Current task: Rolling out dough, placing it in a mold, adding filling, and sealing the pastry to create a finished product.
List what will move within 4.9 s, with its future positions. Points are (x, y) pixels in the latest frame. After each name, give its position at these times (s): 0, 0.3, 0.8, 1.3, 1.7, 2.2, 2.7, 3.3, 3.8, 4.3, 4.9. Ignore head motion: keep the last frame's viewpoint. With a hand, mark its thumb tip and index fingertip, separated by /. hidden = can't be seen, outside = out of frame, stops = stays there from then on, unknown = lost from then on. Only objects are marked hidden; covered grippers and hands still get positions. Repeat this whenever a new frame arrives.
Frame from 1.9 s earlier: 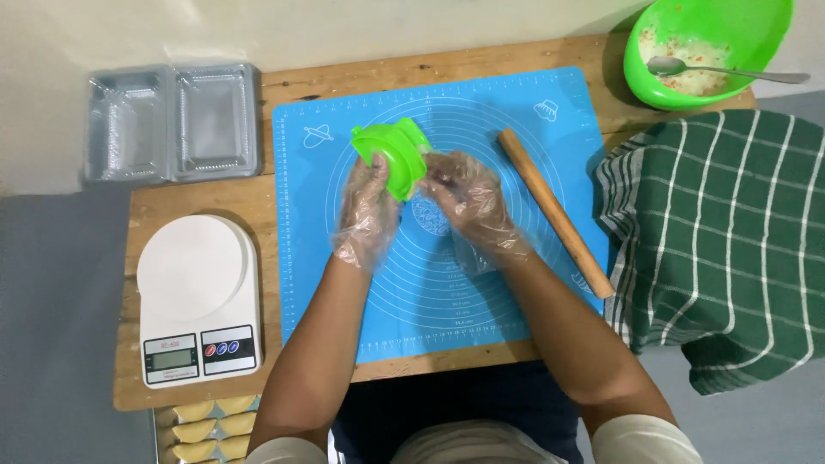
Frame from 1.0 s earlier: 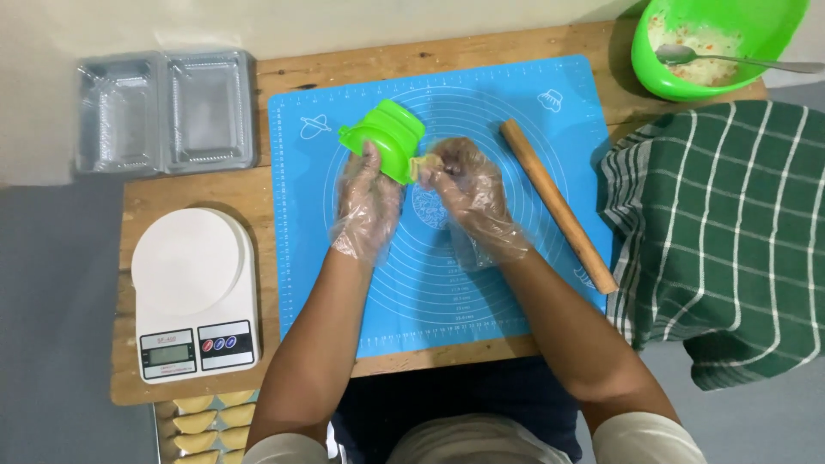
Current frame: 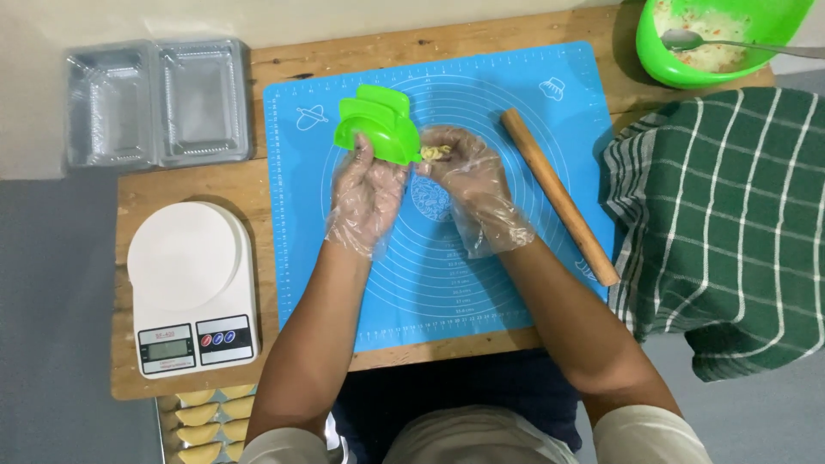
green plastic dumpling mold: (378, 125) (378, 126) (428, 151) (460, 166) (432, 187) (437, 189) (435, 201) (429, 206) (425, 198) stops
green checkered cloth: (722, 222) (722, 222) (722, 222) (722, 222) (722, 222) (722, 222) (722, 222) (722, 222) (722, 222) (722, 222) (755, 221)
left hand: (359, 127)/(374, 115) (362, 127)/(375, 115) (445, 163)/(409, 137) (435, 169)/(427, 137) (393, 156)/(396, 164) (417, 161)/(414, 168) (401, 166)/(406, 186) (402, 164)/(386, 180) (419, 177)/(412, 177) (630, 272)/(623, 227) (657, 281)/(642, 276)
right hand: (405, 165)/(419, 137) (434, 155)/(431, 138) (491, 117)/(459, 128) (493, 120)/(488, 150) (456, 135)/(465, 139) (433, 147)/(449, 165) (433, 151)/(444, 168) (410, 118)/(420, 132) unknown

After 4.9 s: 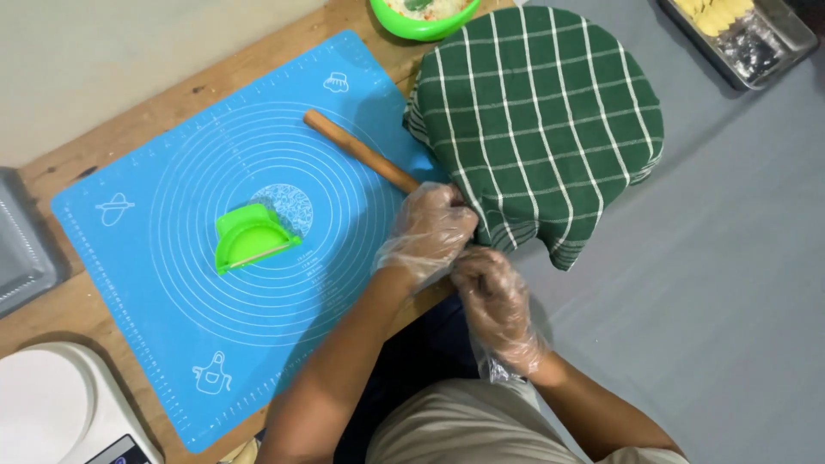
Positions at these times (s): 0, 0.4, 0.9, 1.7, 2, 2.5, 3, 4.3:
green plastic dumpling mold: (254, 238) (254, 238) (254, 238) (254, 238) (254, 238) (254, 238) (247, 236) (224, 241)
green checkered cloth: (535, 126) (535, 132) (530, 125) (534, 122) (531, 136) (498, 159) stops
left hand: (471, 214)/(464, 214) (457, 198)/(459, 196) (451, 211)/(447, 204) (454, 216)/(453, 210) (447, 230)/(445, 221) (253, 239)/(264, 258) (211, 248)/(213, 241) (245, 248)/(195, 225)
right hand: (453, 273)/(458, 266) (454, 249)/(457, 250) (463, 207)/(482, 227) (477, 192)/(476, 179) (502, 263)/(490, 263) (382, 346)/(360, 333) (234, 214)/(246, 213) (232, 203)/(231, 209)

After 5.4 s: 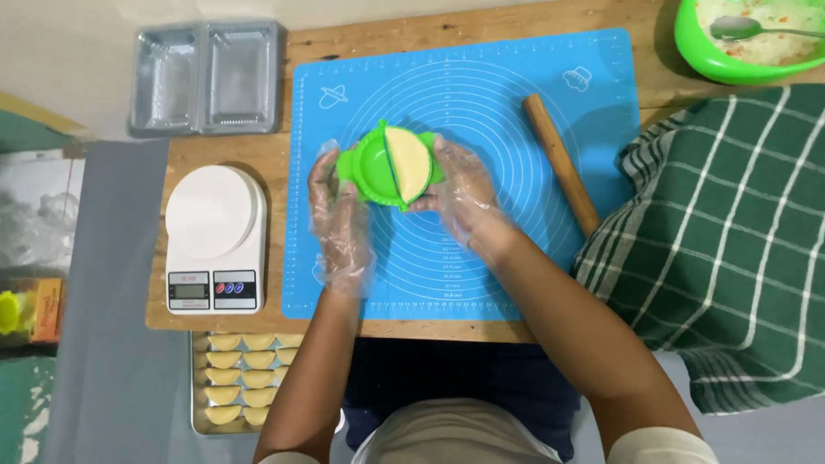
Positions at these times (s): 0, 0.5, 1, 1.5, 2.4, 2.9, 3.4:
green plastic dumpling mold: (388, 165) (379, 159) (372, 153) (376, 159) hidden hidden (393, 165)
half-moon pastry: (409, 162) (393, 159) (387, 153) (382, 173) (241, 404) (279, 402) (284, 400)
left hand: (351, 183)/(330, 150) (371, 183)/(360, 157) (399, 162)/(377, 141) (388, 181)/(372, 168) (265, 408)/(245, 391) (283, 432)/(281, 422) (285, 395)/(270, 403)
right hand: (437, 139)/(419, 144) (427, 147)/(410, 147) (413, 154)/(405, 156) (423, 158)/(421, 154) unknown

